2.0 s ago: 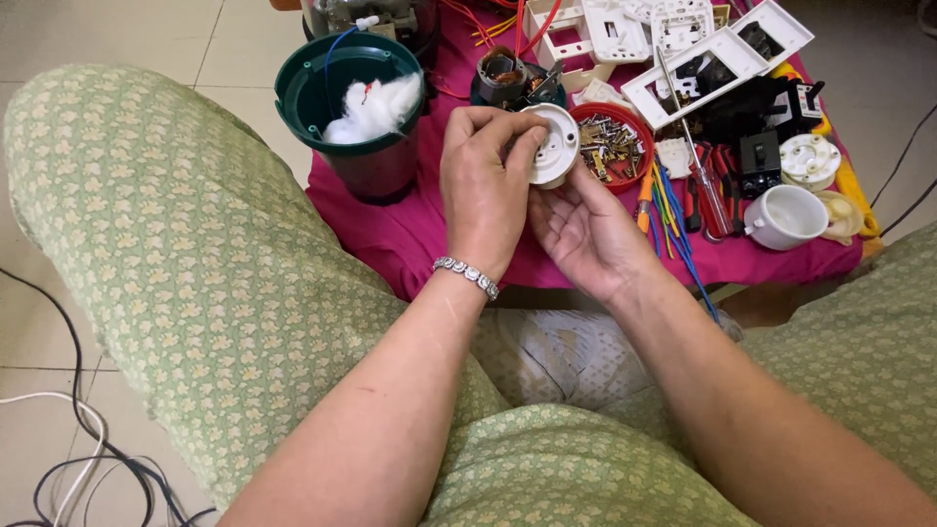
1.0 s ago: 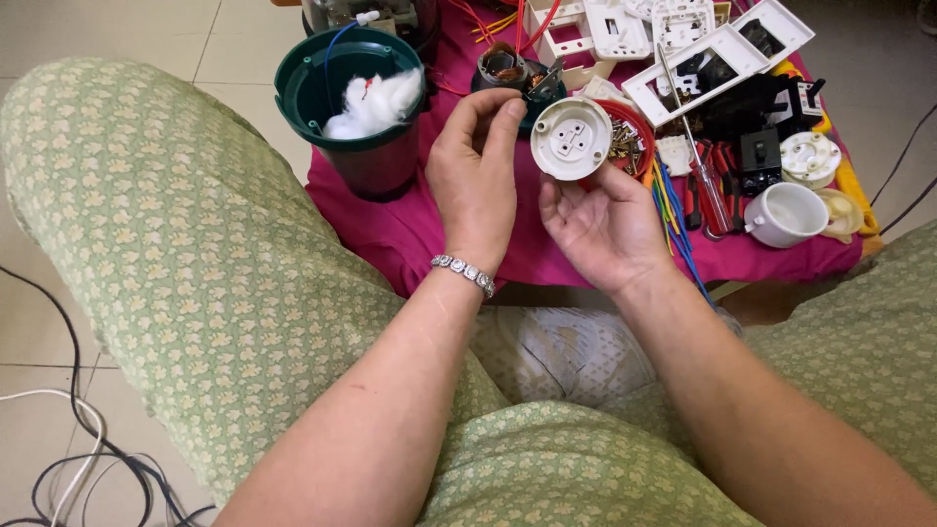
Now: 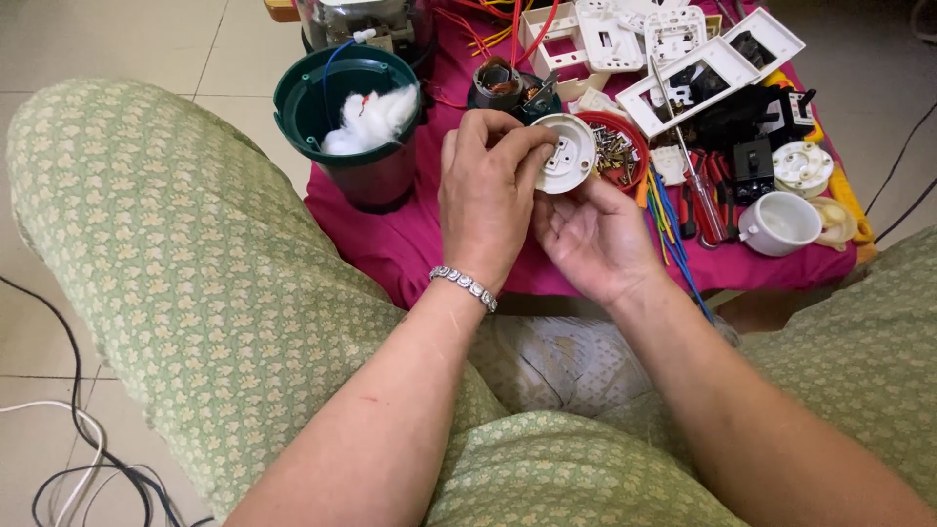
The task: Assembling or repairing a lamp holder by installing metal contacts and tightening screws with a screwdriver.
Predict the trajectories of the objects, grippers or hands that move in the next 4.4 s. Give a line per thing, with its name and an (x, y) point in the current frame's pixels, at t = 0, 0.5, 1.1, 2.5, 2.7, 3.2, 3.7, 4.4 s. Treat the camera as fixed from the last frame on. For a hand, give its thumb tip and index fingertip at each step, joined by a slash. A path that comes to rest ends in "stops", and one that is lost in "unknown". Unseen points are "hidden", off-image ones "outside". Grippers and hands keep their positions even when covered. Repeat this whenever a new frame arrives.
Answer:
left hand: (548, 148)/(554, 141) (543, 145)/(551, 132) (535, 143)/(546, 135) (535, 156)/(547, 142) (531, 155)/(541, 139) (519, 157)/(529, 145) (528, 157)/(536, 142) (529, 156)/(533, 136)
right hand: (578, 169)/(565, 173) (580, 169)/(565, 171) (579, 166)/(564, 173) (583, 163)/(566, 175) (582, 161)/(563, 177) (590, 153)/(559, 180) (591, 152)/(566, 179) (589, 153)/(574, 144)

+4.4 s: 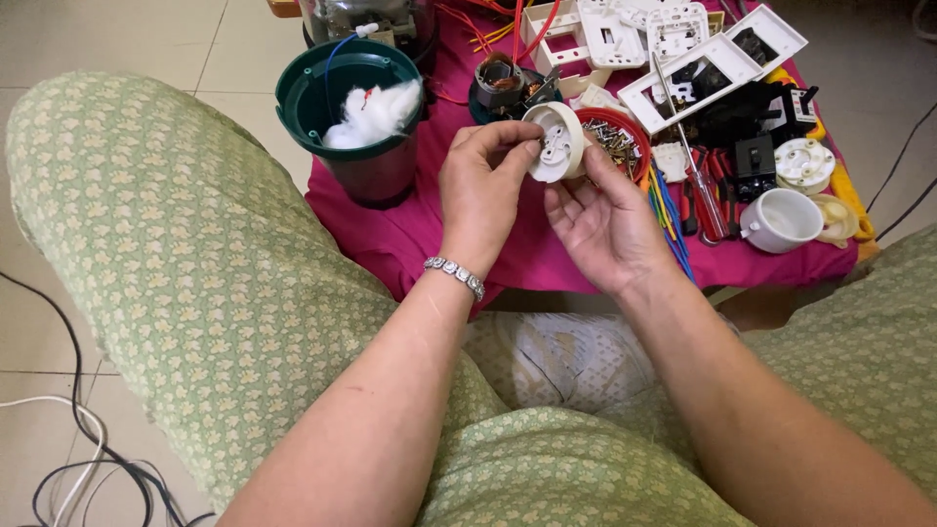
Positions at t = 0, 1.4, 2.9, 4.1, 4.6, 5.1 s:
white plastic lamp holder: (556, 142) (553, 141) (554, 146) (534, 142) (548, 143) (534, 146)
left hand: (534, 150)/(537, 130) (534, 140)/(533, 125) (532, 146)/(531, 138) (510, 143)/(518, 149) (510, 117)/(529, 135) (522, 127)/(536, 153)
right hand: (594, 146)/(579, 138) (581, 154)/(576, 123) (575, 155)/(586, 118) (550, 163)/(572, 109) (549, 163)/(571, 125) (538, 180)/(565, 128)

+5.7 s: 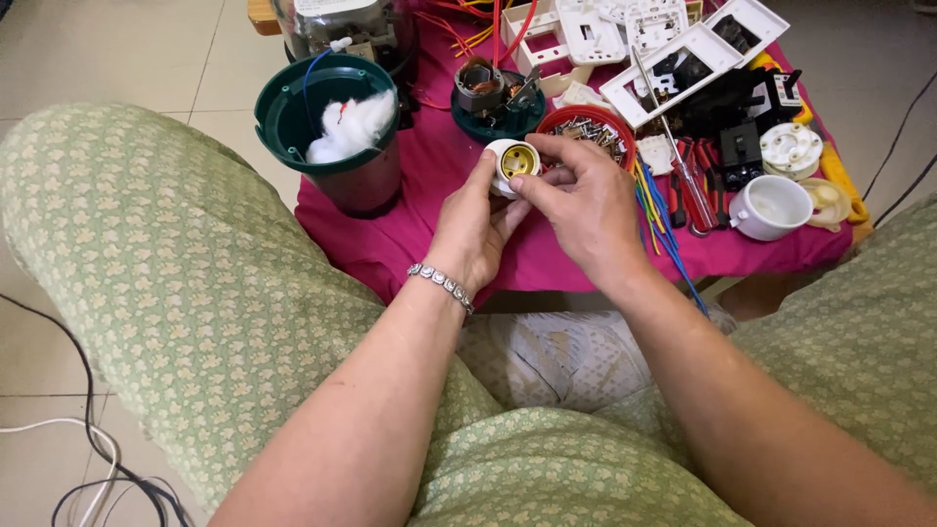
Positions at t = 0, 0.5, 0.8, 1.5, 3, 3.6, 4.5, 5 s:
white plastic lamp holder: (514, 165) (512, 166) (513, 167) (479, 158) stops
long red-handled screwdriver: (675, 152) (675, 152) (675, 152) (675, 152) (675, 152) (659, 120) (672, 130) (679, 136)
white rectangular switch frame: (671, 75) (671, 75) (671, 75) (671, 75) (671, 75) (671, 75) (636, 70) (596, 95)
left hand: (488, 142)/(508, 165) (487, 141)/(506, 163) (488, 143)/(506, 164) (451, 142)/(473, 160) (447, 146)/(471, 167) (444, 151)/(476, 160) stops
right hand: (517, 182)/(533, 138) (514, 180)/(532, 137) (515, 182)/(531, 139) (580, 168)/(577, 160) (526, 198)/(530, 195) (673, 136)/(678, 129) (699, 133)/(680, 86) (716, 160)/(671, 125)

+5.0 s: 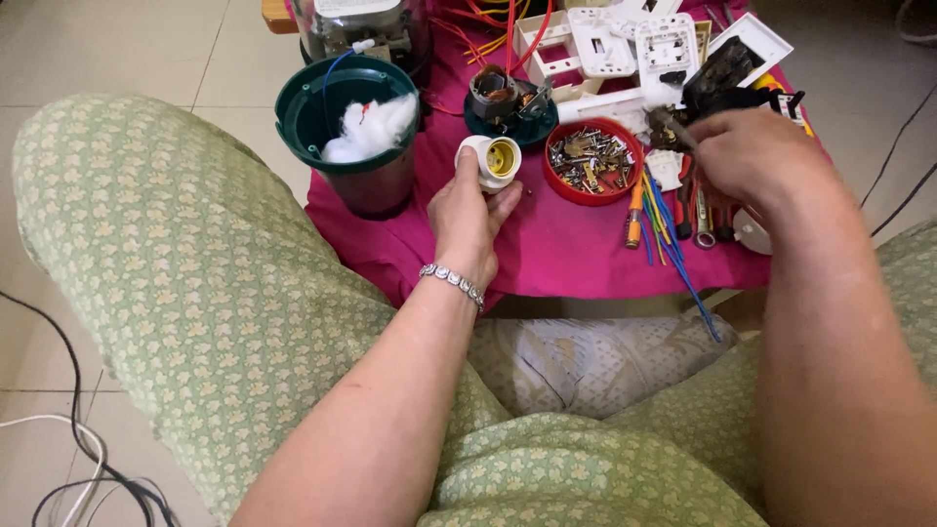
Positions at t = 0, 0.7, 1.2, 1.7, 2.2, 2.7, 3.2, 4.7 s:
white plastic lamp holder: (492, 161) (480, 163) (476, 165) (477, 168) (479, 169) (481, 165) (495, 158) (544, 149)
long red-handled screwdriver: (695, 149) (690, 188) (612, 225) (594, 272) (601, 258) (590, 243) (577, 238) (577, 238)
left hand: (466, 151)/(494, 163) (452, 155)/(478, 164) (448, 151)/(465, 172) (450, 154)/(469, 175) (451, 153)/(471, 174) (452, 151)/(473, 171) (476, 144)/(490, 166) (502, 143)/(502, 142)
right hand: (731, 175)/(686, 138) (698, 192)/(675, 209) (602, 196)/(581, 187) (558, 225)/(536, 191) (556, 223)/(540, 216) (531, 225)/(521, 215) (550, 159)/(542, 156) (586, 162)/(566, 158)

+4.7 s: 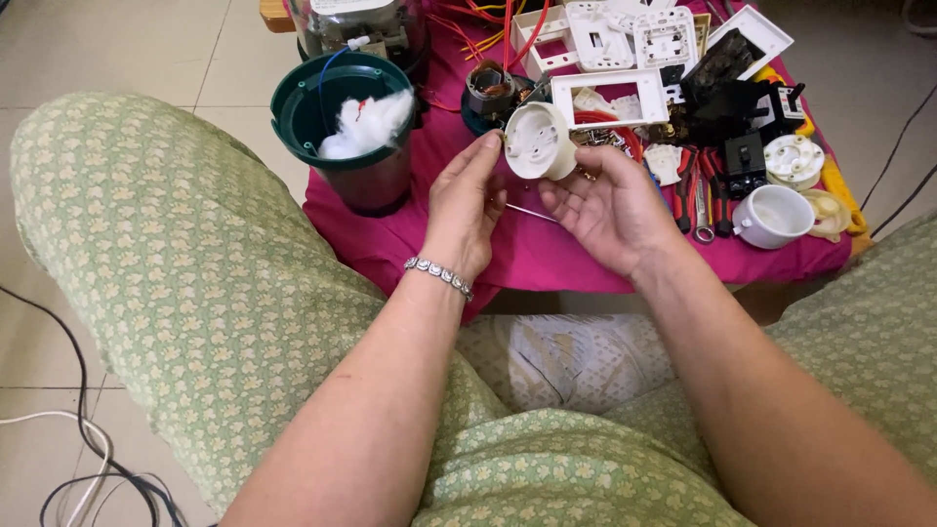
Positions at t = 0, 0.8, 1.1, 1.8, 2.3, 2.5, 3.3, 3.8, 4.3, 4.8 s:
small metal contact: (501, 135) (514, 137) (521, 141) (524, 143) (516, 135) (510, 136) (514, 126) (525, 130) (516, 127) hidden
left hand: (496, 136)/(497, 135) (511, 142)/(510, 132) (520, 146)/(514, 137) (517, 149)/(513, 143) (514, 142)/(515, 129) (501, 138)/(503, 125) (501, 127)/(510, 114) (522, 135)/(521, 120) (510, 133)/(506, 123) (504, 137)/(500, 126)
right hand: (581, 154)/(561, 150) (582, 151)/(563, 146) (581, 151)/(562, 150) (576, 156)/(557, 152) (578, 153)/(561, 133) (577, 151)/(561, 131) (595, 140)/(578, 131) (597, 143)/(582, 117) (575, 153)/(561, 123) (558, 161)/(549, 127)

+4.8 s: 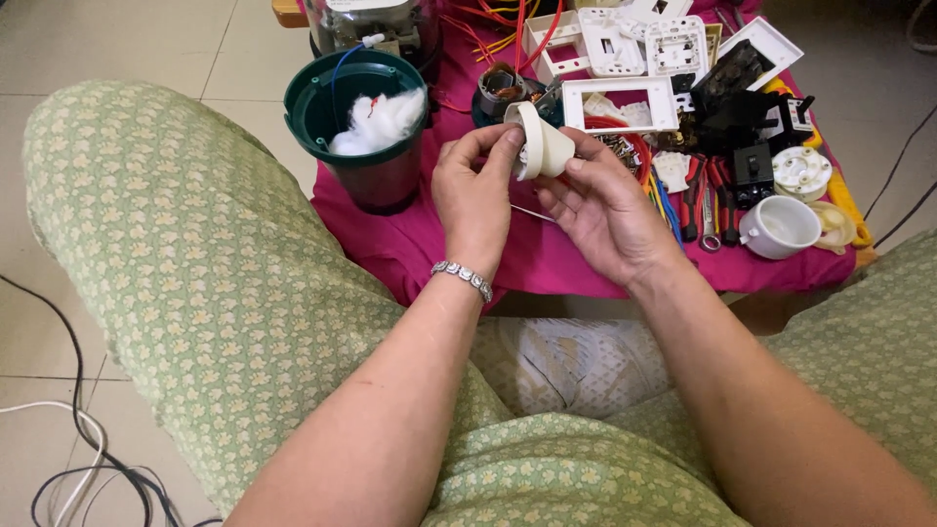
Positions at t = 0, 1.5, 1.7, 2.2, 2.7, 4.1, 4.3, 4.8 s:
white plastic lamp holder: (539, 143) (537, 146) (536, 147) (537, 149) (541, 143) (490, 158) (481, 157) (476, 159)
long red-handled screwdriver: (558, 222) (558, 222) (558, 222) (558, 222) (558, 222) (608, 239) (599, 245) (597, 239)
left hand: (518, 139)/(514, 127) (518, 140)/(516, 126) (516, 141)/(513, 128) (515, 144)/(514, 133) (546, 134)/(526, 134) (484, 131)/(480, 151) (474, 133)/(471, 152) (468, 134)/(462, 156)
right hand: (571, 166)/(563, 131) (560, 177)/(558, 134) (557, 177)/(558, 134) (557, 178)/(561, 132) (558, 170)/(567, 129) (597, 243)/(596, 233) (581, 247)/(578, 239) (550, 214)/(544, 204)

